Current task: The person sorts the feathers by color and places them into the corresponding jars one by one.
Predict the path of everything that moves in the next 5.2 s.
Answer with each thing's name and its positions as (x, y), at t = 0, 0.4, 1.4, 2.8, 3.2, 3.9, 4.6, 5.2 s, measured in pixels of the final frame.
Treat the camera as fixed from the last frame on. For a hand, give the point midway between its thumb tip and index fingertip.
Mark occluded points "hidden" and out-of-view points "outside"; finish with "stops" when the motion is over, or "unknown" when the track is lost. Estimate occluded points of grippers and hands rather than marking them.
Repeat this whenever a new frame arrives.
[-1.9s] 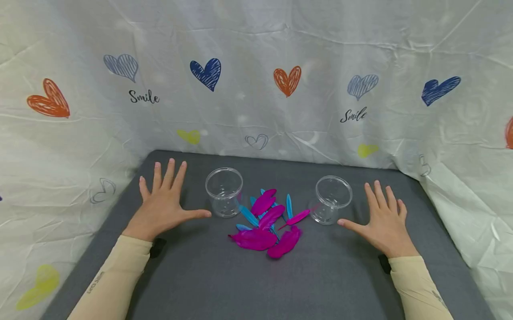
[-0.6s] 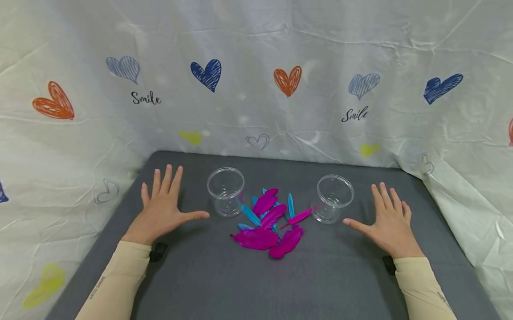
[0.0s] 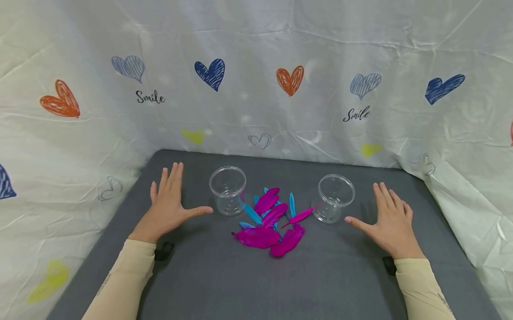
large magenta feather: (257, 236) (257, 236) (257, 236) (264, 242) (265, 209) (231, 178) (230, 188) (224, 196)
left hand: (183, 185) (200, 181) (209, 181) (213, 185) stops
right hand: (343, 198) (327, 186) (225, 222) (222, 220) (225, 185) (196, 159) (199, 174) (210, 185)

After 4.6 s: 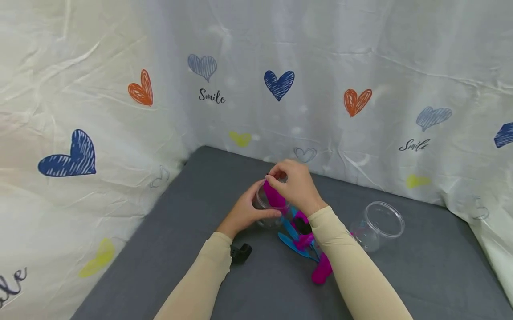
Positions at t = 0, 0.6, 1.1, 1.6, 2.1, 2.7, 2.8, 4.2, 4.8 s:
medium magenta feather: (305, 241) (305, 241) (305, 241) (305, 241) (311, 241) (317, 229) (319, 226) (282, 182) (271, 194)
right hand: (252, 177) (260, 190) (285, 210) (287, 240) (285, 243) (290, 230) (291, 228) (260, 173) (254, 179)

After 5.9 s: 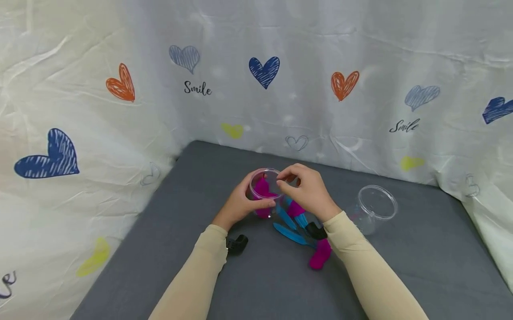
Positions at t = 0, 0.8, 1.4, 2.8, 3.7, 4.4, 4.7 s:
short magenta feather: (296, 210) (296, 210) (294, 211) (312, 198) (290, 171) (271, 171) (271, 178)
right hand: (263, 181) (275, 208) (274, 213) (288, 198) (275, 169) (257, 168) (256, 175)

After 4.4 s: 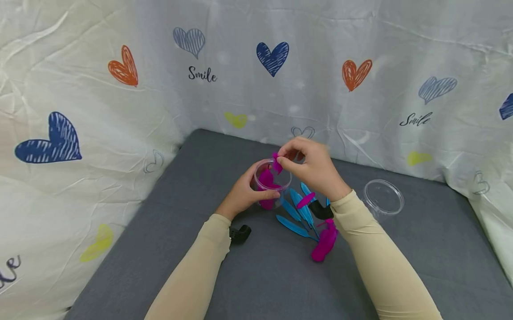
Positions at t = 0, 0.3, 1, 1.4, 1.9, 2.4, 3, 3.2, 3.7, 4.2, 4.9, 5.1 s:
short magenta feather: (277, 164) (276, 170) (273, 180) (272, 187) (272, 187) hidden hidden hidden hidden hidden hidden hidden
narrow magenta feather: (329, 222) (329, 222) (329, 222) (329, 222) (329, 222) (329, 222) (329, 222) (329, 222) (329, 222) (330, 212) (310, 190) (306, 184)
right hand: (263, 159) (262, 166) (261, 174) (270, 175) (283, 191) (298, 211) (303, 223) (303, 221) (304, 220) (302, 208) (281, 185) (277, 179)

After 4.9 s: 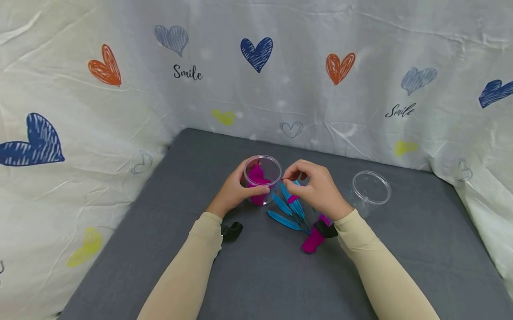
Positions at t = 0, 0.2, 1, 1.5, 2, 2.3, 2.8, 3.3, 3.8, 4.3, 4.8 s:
narrow magenta feather: (297, 184) (293, 178) (267, 171) (265, 176) (266, 178) (265, 180) (267, 184) (267, 184) (267, 184) hidden hidden
right hand: (269, 181) (265, 175) (239, 155) (236, 160) (240, 164) (243, 166) (264, 175) (301, 203) (308, 213) stops

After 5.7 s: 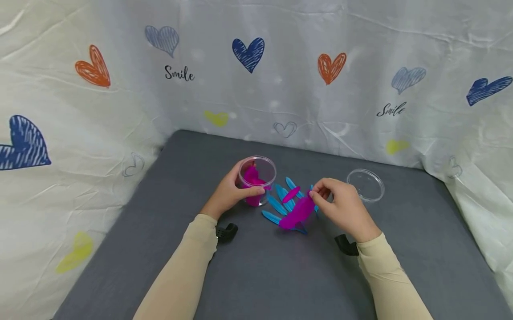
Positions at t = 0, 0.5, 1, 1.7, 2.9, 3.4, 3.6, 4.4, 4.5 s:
broad magenta feather: (297, 212) (283, 178) (268, 163) (260, 170) (258, 185) stops
right hand: (295, 194) (280, 163) (261, 149) (253, 158) (255, 169) (268, 183) (268, 193) (266, 204) (267, 204)

